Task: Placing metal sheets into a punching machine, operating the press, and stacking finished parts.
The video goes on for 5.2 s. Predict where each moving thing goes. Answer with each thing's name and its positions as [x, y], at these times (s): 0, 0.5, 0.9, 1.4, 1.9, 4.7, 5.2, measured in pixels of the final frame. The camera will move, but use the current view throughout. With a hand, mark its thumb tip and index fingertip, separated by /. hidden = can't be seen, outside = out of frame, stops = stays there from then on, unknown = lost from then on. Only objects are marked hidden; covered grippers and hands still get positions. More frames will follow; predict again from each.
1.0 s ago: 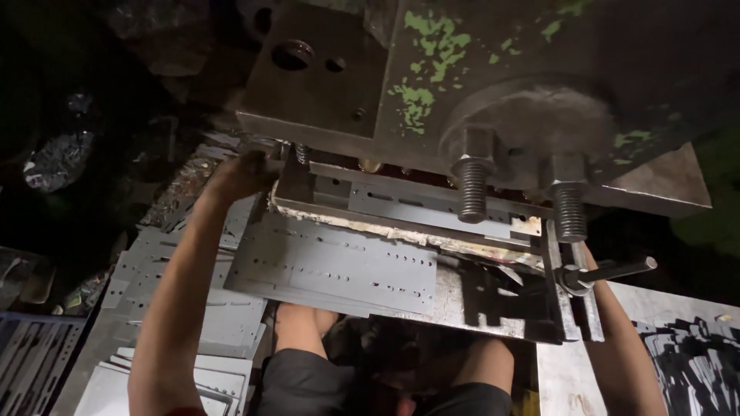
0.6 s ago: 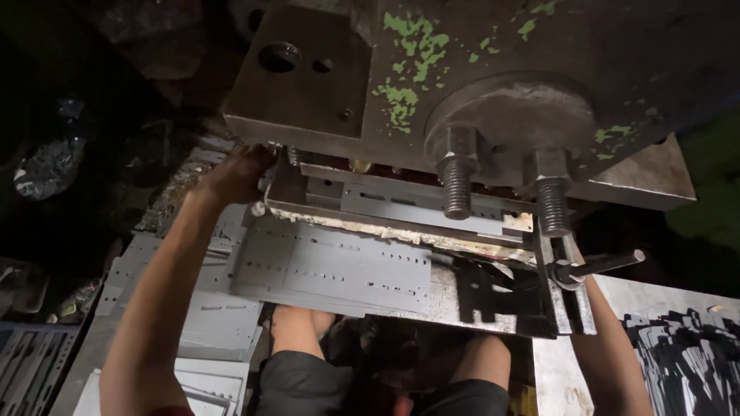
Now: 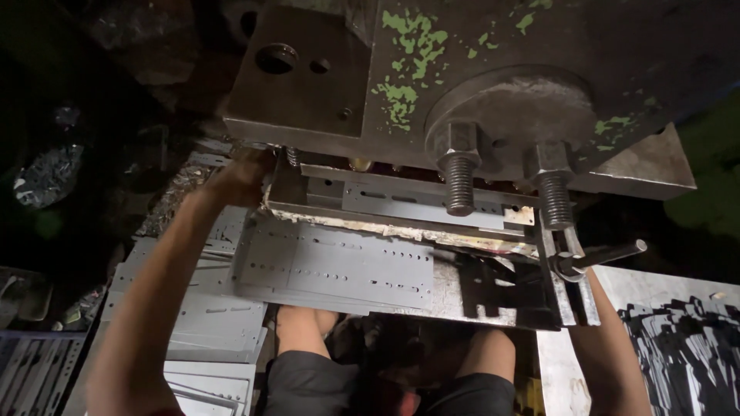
bundle of punched gray metal strips: hidden hidden hidden [219, 193] [336, 305] [508, 281] outside
left hand: [255, 193]/[278, 165] [255, 194]/[285, 167] [267, 189]/[282, 167] [175, 240]/[169, 207] [282, 378]/[279, 312] [489, 301]/[477, 298] unknown
right hand: [566, 240]/[556, 236] [563, 242]/[558, 237] [562, 193]/[561, 189] [563, 207]/[566, 201] [502, 390]/[507, 362] [487, 229]/[501, 207] outside/[587, 387]

